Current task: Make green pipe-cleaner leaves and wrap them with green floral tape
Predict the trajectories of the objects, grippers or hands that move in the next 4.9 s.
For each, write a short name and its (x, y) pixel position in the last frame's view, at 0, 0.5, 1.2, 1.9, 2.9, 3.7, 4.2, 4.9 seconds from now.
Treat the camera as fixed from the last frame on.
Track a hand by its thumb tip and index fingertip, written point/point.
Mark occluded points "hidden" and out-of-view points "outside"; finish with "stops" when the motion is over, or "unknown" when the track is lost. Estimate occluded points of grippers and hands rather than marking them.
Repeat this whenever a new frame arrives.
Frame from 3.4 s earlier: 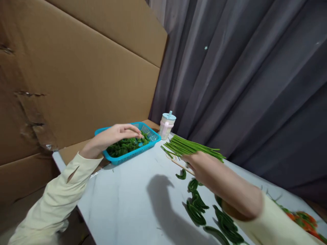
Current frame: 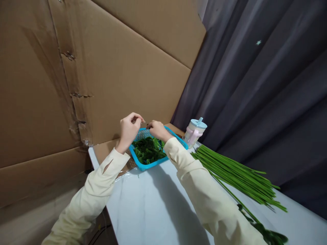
bunch of green pipe-cleaner leaves: hidden (144, 139) (149, 126) (196, 187) hidden hidden hidden hidden
bunch of green pipe-cleaner leaves: hidden hidden hidden hidden (153, 145) (159, 140) (158, 138) (192, 175)
left hand: (139, 120)/(144, 120) (141, 120)/(145, 121) (147, 124)/(149, 121) (147, 125)/(150, 124) (145, 125)/(150, 126) (149, 127)/(153, 128) (154, 134)/(158, 129) (146, 131)/(152, 128)
right hand: (151, 130)/(146, 130) (145, 141)/(143, 139) (150, 129)/(148, 127) (203, 171)/(186, 161) (158, 150)/(152, 148) (156, 138)/(163, 136) (162, 133)/(161, 134) (199, 157)/(185, 151)

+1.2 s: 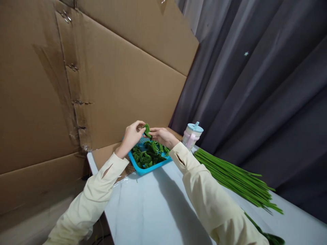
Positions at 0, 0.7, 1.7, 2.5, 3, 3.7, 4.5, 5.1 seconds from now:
bunch of green pipe-cleaner leaves: (147, 131) (192, 189) hidden hidden hidden hidden hidden hidden
bunch of green pipe-cleaner leaves: hidden hidden (151, 150) (157, 145) (156, 142) (188, 178) hidden hidden
left hand: (145, 129)/(147, 126) (145, 130)/(148, 129) (143, 130)/(148, 131) (147, 132)/(151, 132) (151, 138)/(156, 133) (144, 136)/(150, 133) (144, 136)/(150, 135) (145, 136)/(151, 136)
right hand: (148, 134)/(146, 132) (198, 174)/(183, 164) (156, 155)/(151, 152) (154, 142)/(161, 141) (160, 137)/(159, 139) (194, 160)/(181, 155) (162, 148)/(163, 147) (158, 147)/(159, 146)

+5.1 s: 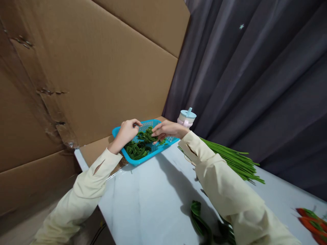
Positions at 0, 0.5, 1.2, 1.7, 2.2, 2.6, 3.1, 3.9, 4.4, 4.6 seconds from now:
bunch of green pipe-cleaner leaves: (149, 135) (201, 171) (209, 186) stops
left hand: (136, 127)/(142, 126) (142, 129)/(146, 127) (177, 209)/(189, 181) outside outside outside unknown
right hand: (151, 137)/(151, 135) (204, 136)/(202, 134) outside outside outside unknown

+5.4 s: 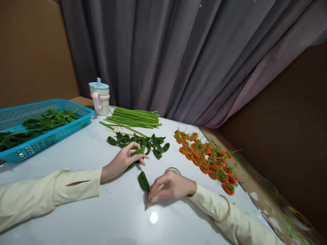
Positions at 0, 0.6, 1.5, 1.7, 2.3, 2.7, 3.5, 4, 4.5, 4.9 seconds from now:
green pipe-cleaner leaf: (138, 152) (146, 170) (150, 170) (154, 171) (153, 165) stops
left hand: (145, 153)/(140, 150) (142, 174)/(143, 172) (146, 173)/(152, 166) (143, 172)/(150, 175) (145, 166)/(151, 167) (145, 170)/(151, 172) (148, 169)/(152, 168) (150, 167)/(156, 167) (148, 164)/(154, 165) (151, 166)/(154, 167)
right hand: (154, 202)/(150, 199) (154, 167)/(151, 168) (157, 170)/(157, 169) (157, 171)/(157, 170) (160, 167)/(164, 160) (158, 166)/(163, 160) (158, 164)/(162, 158) (159, 162)/(160, 159) (157, 166)/(156, 164) (157, 167)/(156, 165)

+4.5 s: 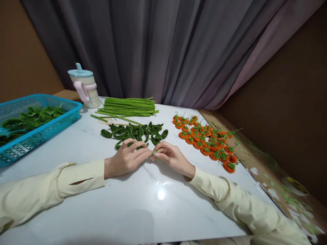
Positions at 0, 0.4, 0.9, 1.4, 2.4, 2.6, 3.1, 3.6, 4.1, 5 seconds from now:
left hand: (146, 154)/(152, 154) (149, 155)/(152, 156) (147, 152)/(151, 153) (141, 153)/(151, 157) (146, 156)/(153, 155) (145, 156)/(152, 155) (146, 160)/(152, 157) (147, 160)/(154, 157) (147, 160)/(154, 156) (153, 152)/(155, 154)
right hand: (156, 154)/(155, 152) (155, 155)/(155, 153) (159, 154)/(161, 145) (157, 153)/(160, 146) (156, 155)/(157, 149) (156, 156)/(158, 152) (156, 157)/(157, 155) (158, 156)/(159, 157) (158, 157)/(158, 160) (160, 156)/(159, 156)

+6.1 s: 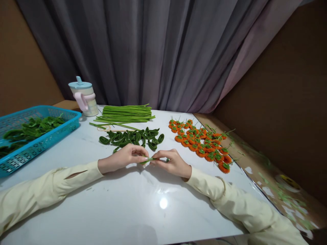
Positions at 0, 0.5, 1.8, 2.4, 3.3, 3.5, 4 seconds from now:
right hand: (153, 161)/(152, 163) (154, 158)/(152, 158) (157, 159)/(151, 163) (158, 160)/(151, 157) (155, 154)/(151, 155) (155, 154)/(151, 154) (155, 160)/(151, 161)

